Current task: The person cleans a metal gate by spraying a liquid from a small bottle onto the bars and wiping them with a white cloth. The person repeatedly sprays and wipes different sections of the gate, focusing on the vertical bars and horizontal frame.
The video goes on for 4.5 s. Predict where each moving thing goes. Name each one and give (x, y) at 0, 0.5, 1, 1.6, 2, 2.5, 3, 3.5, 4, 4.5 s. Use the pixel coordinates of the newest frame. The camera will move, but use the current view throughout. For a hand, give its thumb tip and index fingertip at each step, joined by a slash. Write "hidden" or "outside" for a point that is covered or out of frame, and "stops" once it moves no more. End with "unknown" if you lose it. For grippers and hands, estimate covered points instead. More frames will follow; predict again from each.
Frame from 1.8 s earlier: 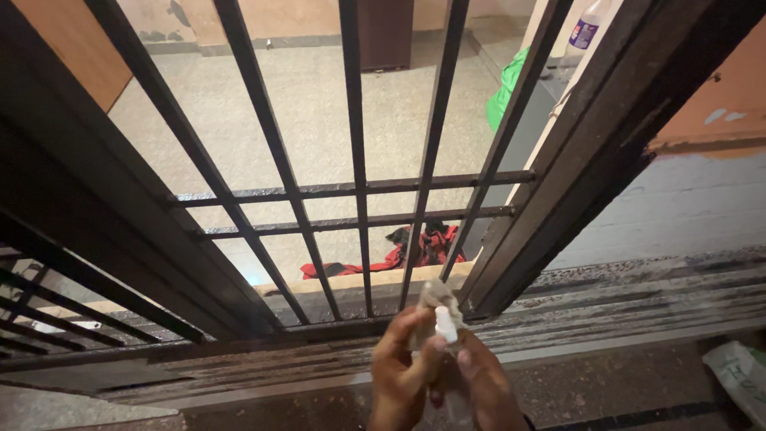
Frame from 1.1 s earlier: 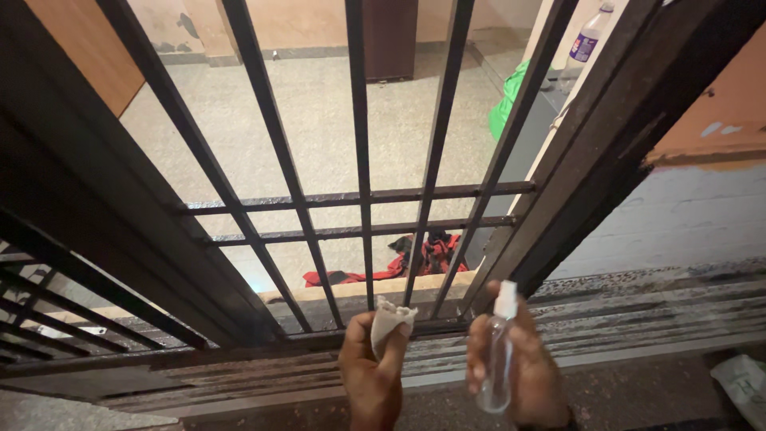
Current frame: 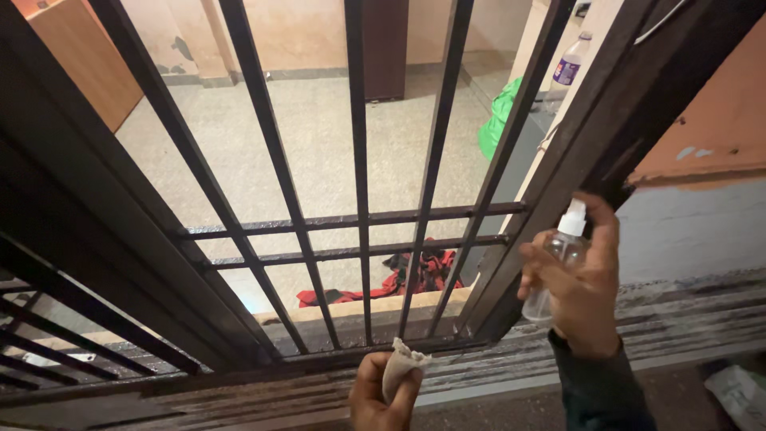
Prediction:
small clear spray bottle with white nozzle: (555, 263) (542, 272) (528, 282) (521, 293) (512, 294) (513, 300) (500, 312) (495, 317) (489, 323) (484, 331)
crumpled white cloth: (403, 366) (403, 363) (405, 363) (410, 365) (405, 364) (406, 364) (404, 367) (409, 367) (406, 366) (388, 347)
left hand: (415, 369)/(406, 363) (416, 367)/(407, 361) (418, 367)/(410, 360) (420, 369)/(412, 362) (418, 367)/(411, 362) (418, 367)/(412, 363) (417, 371)/(410, 366) (422, 370)/(414, 365) (420, 372)/(412, 365) (391, 361)/(384, 334)
right hand: (524, 249)/(568, 193) (510, 267)/(546, 215) (502, 281)/(533, 234) (493, 288)/(520, 243) (493, 292)/(522, 241) (484, 295)/(508, 252) (476, 311)/(498, 268) (472, 320)/(495, 274) (467, 326)/(489, 281) (463, 332)/(481, 293)

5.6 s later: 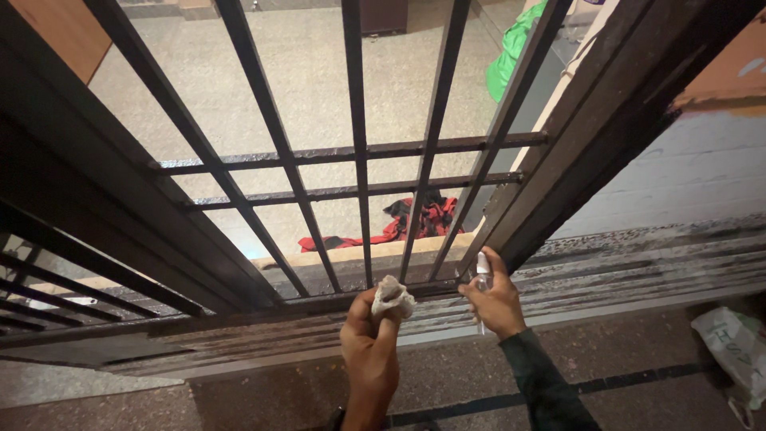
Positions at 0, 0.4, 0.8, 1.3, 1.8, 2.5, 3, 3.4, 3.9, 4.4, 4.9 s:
small clear spray bottle with white nozzle: (482, 285) (481, 287) (479, 288) (476, 291) (475, 296) (475, 293) (489, 259) (538, 193) (531, 177) (522, 201) (516, 211)
crumpled white cloth: (391, 299) (392, 298) (392, 300) (389, 301) (388, 302) (387, 298) (388, 285) (380, 279) (380, 277) (376, 281) (376, 285)
left hand: (392, 309)/(393, 288) (396, 307)/(395, 290) (394, 310)/(394, 291) (391, 312)/(390, 292) (390, 313)/(388, 294) (390, 310)/(388, 290) (387, 294)/(390, 278) (377, 289)/(381, 273) (378, 287)/(385, 271) (373, 291)/(380, 274) (372, 296)/(378, 280)
right hand: (462, 287)/(479, 250) (461, 289)/(478, 253) (460, 292)/(476, 254) (458, 296)/(473, 258) (457, 302)/(470, 265) (467, 299)/(482, 266) (470, 253)/(476, 254) (523, 160)/(520, 201) (543, 127)/(525, 179) (530, 148)/(513, 198) (497, 185)/(504, 223)

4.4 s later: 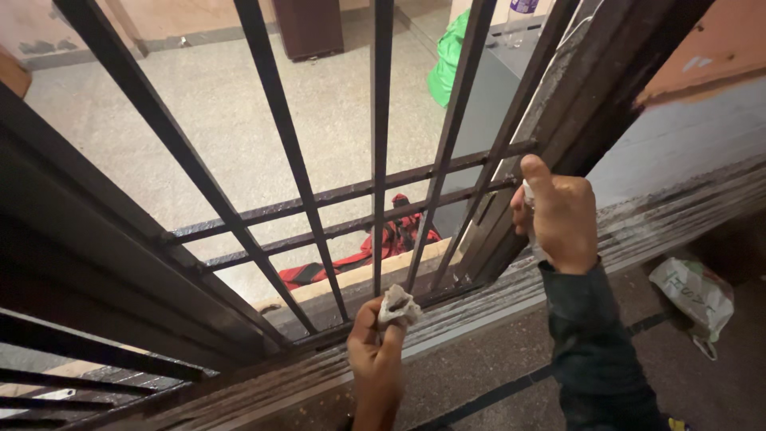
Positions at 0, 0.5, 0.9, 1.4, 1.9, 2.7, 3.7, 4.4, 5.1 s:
small clear spray bottle with white nozzle: (531, 210) (521, 217) (510, 223) (507, 244) (501, 248) (483, 271) (466, 297) (457, 306) (484, 269)
crumpled white cloth: (399, 308) (399, 312) (400, 317) (403, 323) (395, 321) (395, 322) (395, 325) (395, 318) (399, 316)
left hand: (397, 319)/(400, 300) (397, 324)/(399, 306) (402, 326)/(403, 310) (405, 333)/(403, 315) (398, 332)/(396, 314) (397, 328)/(397, 314) (398, 334)/(394, 318) (397, 330)/(394, 312) (402, 326)/(399, 310)
right hand: (532, 160)/(520, 206) (500, 196)/(510, 229) (491, 206)/(508, 237) (485, 227)/(512, 267) (478, 236)/(501, 270) (465, 256)/(487, 293) (458, 271)/(464, 298) (441, 300)/(463, 311) (467, 256)/(487, 291)

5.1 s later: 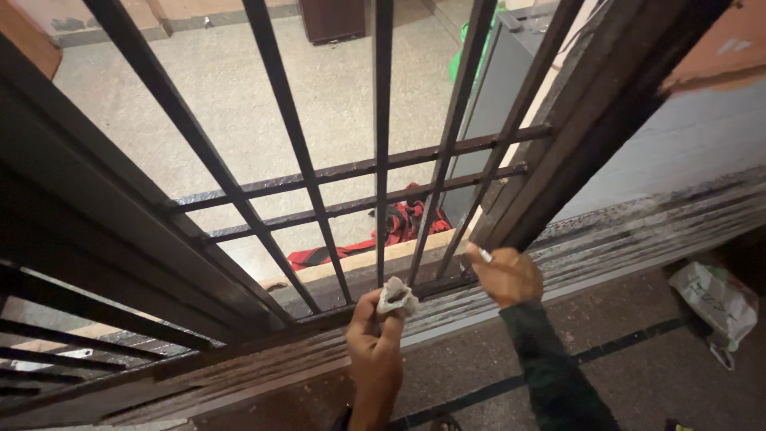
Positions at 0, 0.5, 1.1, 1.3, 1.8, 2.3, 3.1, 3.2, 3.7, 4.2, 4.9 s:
small clear spray bottle with white nozzle: (487, 257) (520, 203) (449, 271) (437, 273) (429, 277) (411, 283) (356, 231) stops
crumpled white cloth: (396, 298) (403, 297) (457, 322) (464, 320) (461, 330) (480, 315) (533, 163) (533, 163) (534, 159) (534, 162) (573, 133)
left hand: (398, 308)/(397, 293) (407, 309)/(394, 283) (436, 323)/(448, 293) (447, 314)/(460, 283) (436, 318)/(450, 280) (433, 311)/(426, 278) (361, 231)/(349, 224) (359, 231)/(348, 224) (363, 237)/(348, 225) (363, 234)/(350, 224) (360, 231)/(347, 225)
right hand: (470, 244)/(489, 280) (520, 172)/(512, 212) (471, 270)/(450, 258) (490, 286)/(446, 258) (483, 325)/(462, 303) (495, 299)/(475, 297) (528, 167)/(551, 176) (524, 149)/(551, 160) (522, 148)/(552, 150) (527, 149)/(554, 149) (550, 125)/(580, 138)

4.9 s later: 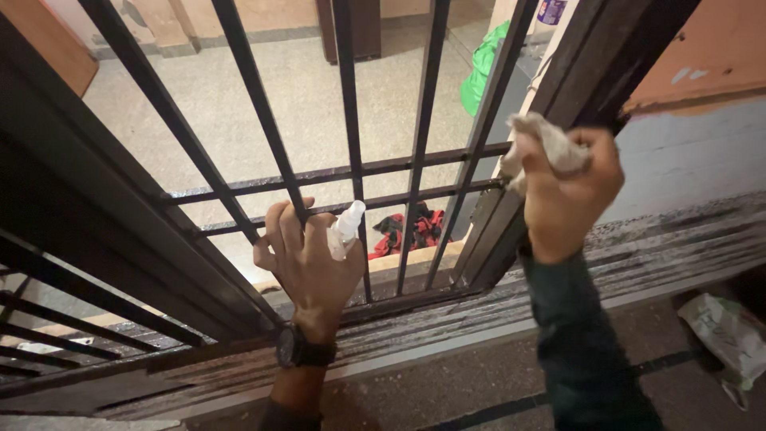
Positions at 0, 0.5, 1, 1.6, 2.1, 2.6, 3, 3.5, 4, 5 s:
small clear spray bottle with white nozzle: (343, 232) (343, 232) (342, 235) (344, 236) (344, 234) (342, 236) (345, 235) (343, 288) (361, 322) (341, 326)
crumpled white cloth: (546, 146) (548, 117) (539, 122) (519, 173) (514, 184) (503, 206) (505, 208) (496, 213) (500, 218) (480, 243)
left hand: (344, 233)/(331, 226) (345, 235)/(332, 224) (344, 235)/(331, 226) (345, 236)/(333, 226) (343, 236)/(332, 227) (342, 237)/(332, 228) (344, 236)/(332, 227) (356, 280)/(336, 269) (379, 324)/(361, 295) (372, 327)/(357, 320)
right hand: (524, 138)/(553, 151) (534, 113)/(569, 116) (529, 115)/(558, 119) (508, 160)/(537, 161) (503, 173)/(530, 177) (488, 197)/(515, 196) (491, 199)/(519, 203) (485, 206)/(510, 209) (490, 209)/(512, 213) (475, 238)/(500, 238)

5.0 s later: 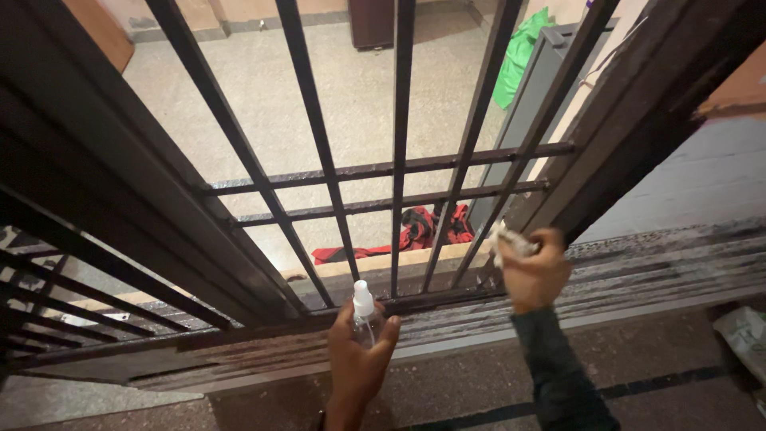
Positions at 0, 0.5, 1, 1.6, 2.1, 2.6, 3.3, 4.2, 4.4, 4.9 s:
small clear spray bottle with white nozzle: (365, 317) (368, 323) (372, 324) (372, 329) (368, 332) (381, 334) (373, 329) (381, 331) (392, 333) (410, 330)
crumpled white cloth: (511, 242) (523, 223) (488, 270) (474, 287) (472, 292) (468, 286) (486, 275) (558, 236) (572, 229) (573, 194)
left hand: (396, 321)/(381, 313) (400, 328)/(383, 320) (401, 330)/(386, 323) (403, 335)/(384, 329) (399, 338)/(382, 331) (410, 338)/(392, 331) (406, 337)/(387, 329) (411, 337)/(394, 332) (422, 339)/(405, 327) (437, 339)/(419, 323)
right hand: (506, 236)/(532, 237) (513, 216)/(541, 220) (480, 268)/(498, 270) (478, 271)/(463, 296) (480, 272)/(460, 298) (465, 279)/(462, 292) (485, 271)/(504, 271) (568, 231)/(579, 232) (577, 224)/(589, 229) (580, 203)/(582, 175)

